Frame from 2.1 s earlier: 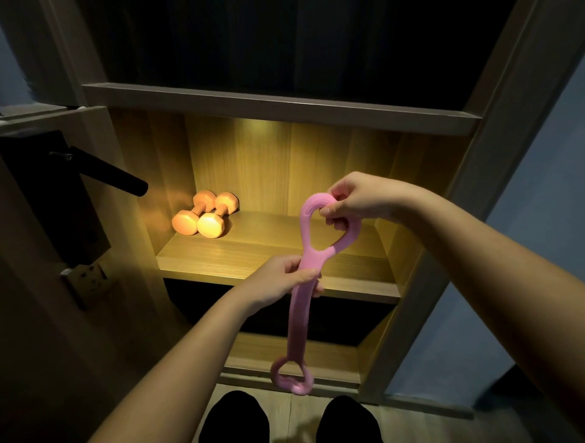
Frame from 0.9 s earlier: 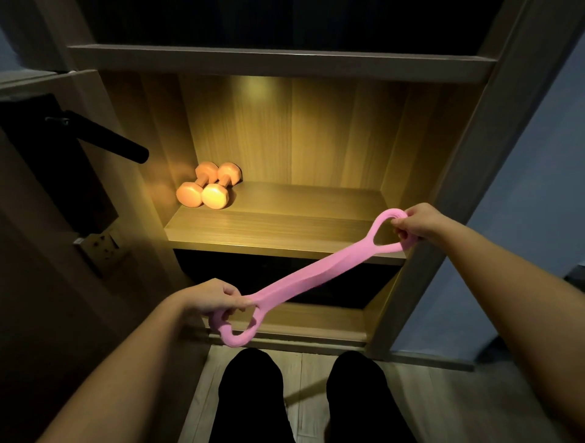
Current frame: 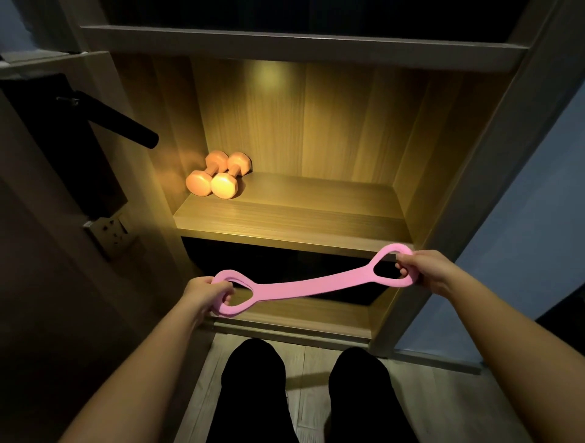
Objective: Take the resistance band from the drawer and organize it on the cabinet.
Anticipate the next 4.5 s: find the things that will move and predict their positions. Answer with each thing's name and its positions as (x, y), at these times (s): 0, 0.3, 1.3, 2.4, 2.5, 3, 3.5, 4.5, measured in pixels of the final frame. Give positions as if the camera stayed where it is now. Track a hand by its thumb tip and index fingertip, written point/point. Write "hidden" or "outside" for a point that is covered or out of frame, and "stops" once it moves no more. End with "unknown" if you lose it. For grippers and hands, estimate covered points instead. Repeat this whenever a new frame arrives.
pink flat resistance band with heart-shaped handles: (313, 287) (306, 291) (307, 316) (306, 299) (305, 299) (306, 305) (304, 311) (290, 323)
left hand: (231, 292)/(230, 292) (225, 286)/(228, 288) (270, 279)/(282, 289) (305, 287)/(304, 294) (304, 288)/(303, 296) (304, 301)/(304, 303) (301, 305)/(304, 308) (305, 285)/(293, 280)
right hand: (397, 259)/(395, 263) (383, 269)/(383, 274) (333, 271)/(330, 283) (306, 295)/(305, 291) (305, 296)/(305, 292) (304, 301)/(304, 295) (303, 310)/(301, 305) (315, 276)/(302, 277)

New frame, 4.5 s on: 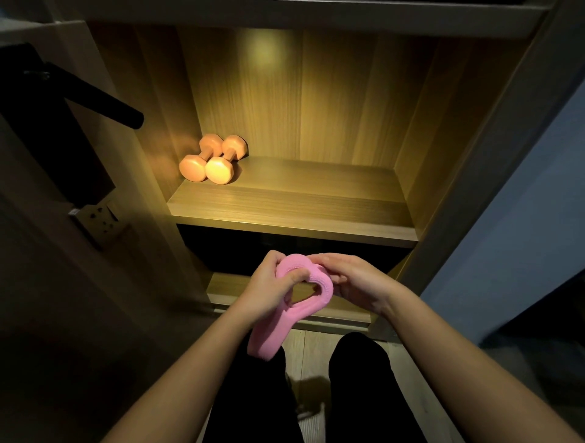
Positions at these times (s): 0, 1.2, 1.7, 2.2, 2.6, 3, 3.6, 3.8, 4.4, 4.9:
pink flat resistance band with heart-shaped handles: (289, 311) (269, 190) (261, 169) (253, 164) (252, 165) stops
left hand: (304, 272)/(292, 267) (266, 212)/(256, 204) (254, 189)/(247, 168) (252, 180)/(246, 168) (250, 182)/(245, 173) (247, 185)/(243, 179) (246, 185)/(240, 176) (246, 186)/(240, 180) (244, 192)/(242, 170) (252, 186)/(243, 164)
right hand: (315, 262)/(301, 264) (283, 170)/(281, 174) (277, 158)/(275, 163) (266, 156)/(266, 159) (264, 156)/(265, 160) (262, 156)/(263, 160) (268, 154)/(274, 155) (266, 160)/(264, 159) (268, 180)/(269, 162) (277, 179)/(277, 161)

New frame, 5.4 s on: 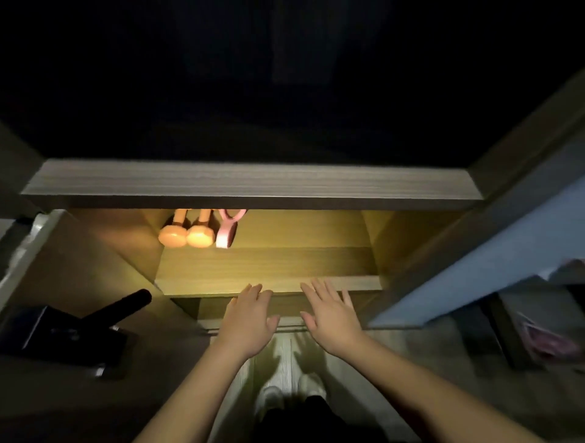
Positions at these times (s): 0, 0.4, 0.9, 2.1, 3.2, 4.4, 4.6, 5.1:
pink figure-eight tube band with foam grips and grey sleeve: (541, 336) (541, 336) (541, 336) (541, 336) (526, 309) (576, 311) outside outside
bundled pink loop resistance band: (559, 345) (559, 345) (559, 345) (559, 345) (556, 351) outside outside outside
wooden nightstand drawer: (539, 324) (539, 324) (539, 324) (539, 324) (539, 324) (539, 324) (539, 324) (553, 328)
left hand: (280, 310)/(272, 285) (364, 344)/(365, 317) (520, 358)/(518, 341) (548, 322)/(545, 320) (532, 313)/(522, 307) (578, 317)/(572, 312) outside outside
right hand: (302, 309)/(303, 279) (395, 347)/(402, 316) (543, 366)/(554, 349) outside (562, 357)/(553, 339) outside outside outside

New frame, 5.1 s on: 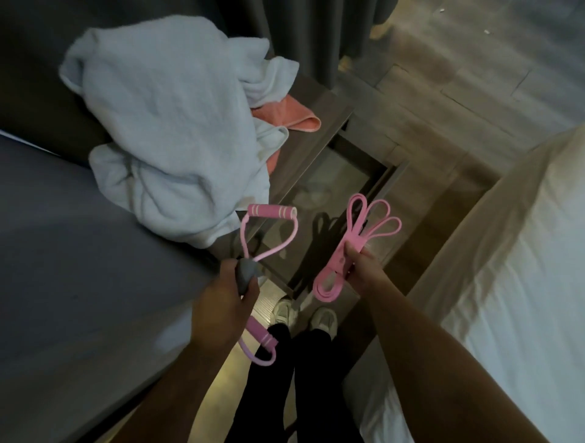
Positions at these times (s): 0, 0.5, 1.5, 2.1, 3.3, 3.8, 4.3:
pink figure-eight tube band with foam grips and grey sleeve: (245, 274) (215, 261) (207, 333) outside outside outside outside
bundled pink loop resistance band: (350, 247) (297, 214) (299, 267) outside outside outside outside
wooden nightstand drawer: (324, 215) (315, 173) (308, 174) (308, 174) hidden hidden hidden
left hand: (255, 278)/(240, 267) (227, 262)/(210, 256) (219, 338)/(202, 330) outside outside outside outside
right hand: (346, 247)/(340, 247) (296, 210)/(290, 209) (298, 263)/(289, 261) outside outside outside outside

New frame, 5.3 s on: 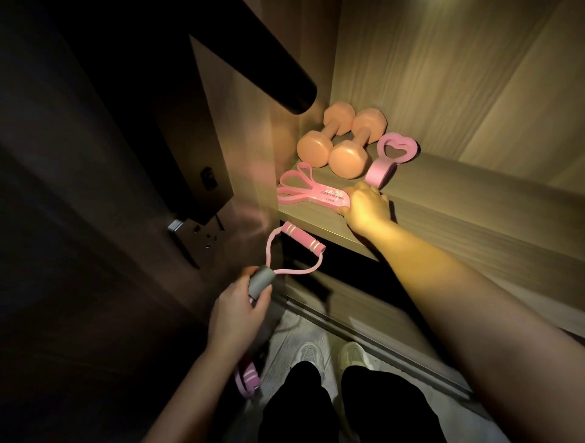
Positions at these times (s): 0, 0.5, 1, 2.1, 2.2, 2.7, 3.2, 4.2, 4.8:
pink figure-eight tube band with foam grips and grey sleeve: (260, 281) (273, 279) (313, 309) (386, 346) (383, 340) (378, 347) (357, 334) (373, 379) (381, 377)
left hand: (268, 285)/(260, 268) (282, 287)/(275, 266) (325, 338)/(328, 303) (241, 316)/(236, 330) (234, 313)/(231, 321) (234, 310)/(235, 314) (234, 313)/(232, 314) (337, 329)/(339, 339) (375, 365)/(374, 354)
right hand: (338, 208)/(345, 197) (350, 227)/(350, 205) (389, 282)/(394, 283) (510, 329)/(514, 338) (519, 335)/(521, 338) (529, 344)/(528, 350) (522, 331)/(522, 339) (426, 348)/(423, 342) (393, 353)/(391, 348)

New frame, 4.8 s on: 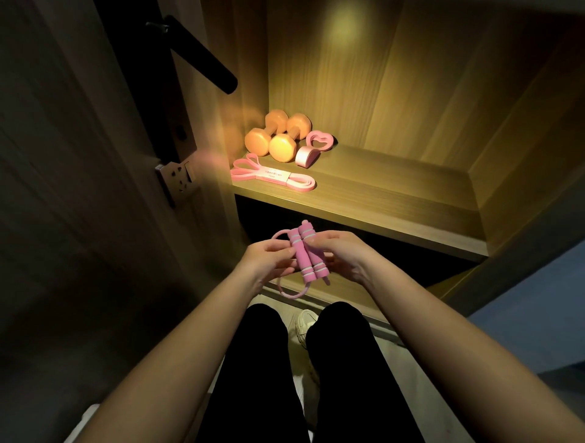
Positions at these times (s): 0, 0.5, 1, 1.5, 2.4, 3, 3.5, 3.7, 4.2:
pink figure-eight tube band with foam grips and grey sleeve: (300, 260) (303, 263) (305, 240) (308, 227) (282, 163) (271, 162) stops
left hand: (295, 252)/(295, 249) (278, 242)/(277, 240) (284, 261)/(286, 242) (274, 230)/(277, 220) (256, 147)/(252, 146) (244, 154)/(241, 144) (251, 155)/(253, 124) (258, 169)/(264, 137) (252, 167)/(259, 136)
right hand: (304, 243)/(305, 243) (307, 251)/(311, 248) (327, 222)/(318, 219) (339, 220)/(335, 222) (295, 163)/(299, 165) (286, 166)/(292, 163) (285, 173)/(282, 157) (284, 177)/(278, 160) (291, 187)/(283, 160)

